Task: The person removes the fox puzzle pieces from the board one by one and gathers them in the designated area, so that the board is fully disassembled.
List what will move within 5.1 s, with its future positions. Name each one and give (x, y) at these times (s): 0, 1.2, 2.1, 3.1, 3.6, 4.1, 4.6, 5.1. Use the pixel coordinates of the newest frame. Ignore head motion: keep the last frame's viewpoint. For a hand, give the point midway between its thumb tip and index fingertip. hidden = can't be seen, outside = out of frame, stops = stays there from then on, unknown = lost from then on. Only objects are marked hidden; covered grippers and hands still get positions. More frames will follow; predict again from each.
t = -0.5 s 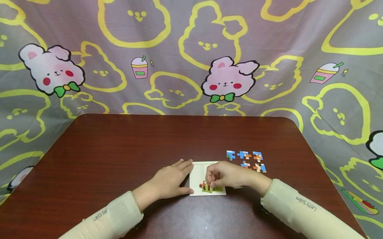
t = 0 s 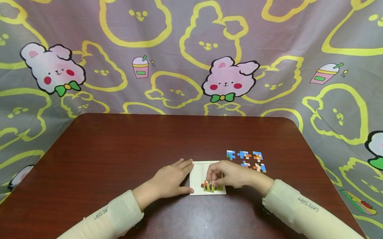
green puzzle piece with fox legs: (208, 187) (231, 178) (248, 179) (251, 181) stops
right hand: (211, 185) (233, 176) (250, 177) (254, 175) (242, 173) (222, 180) (219, 184) (216, 185)

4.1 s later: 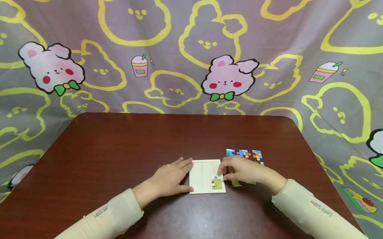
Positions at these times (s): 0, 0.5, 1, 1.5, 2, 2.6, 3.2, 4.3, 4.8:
green corner puzzle piece with blue tab: (217, 184) (217, 184) (216, 184) (216, 184) (216, 184) (217, 183) (227, 176) (258, 174) (265, 178)
right hand: (222, 178) (218, 183) (216, 184) (217, 184) (217, 181) (216, 179) (226, 173) (256, 170) (262, 173)

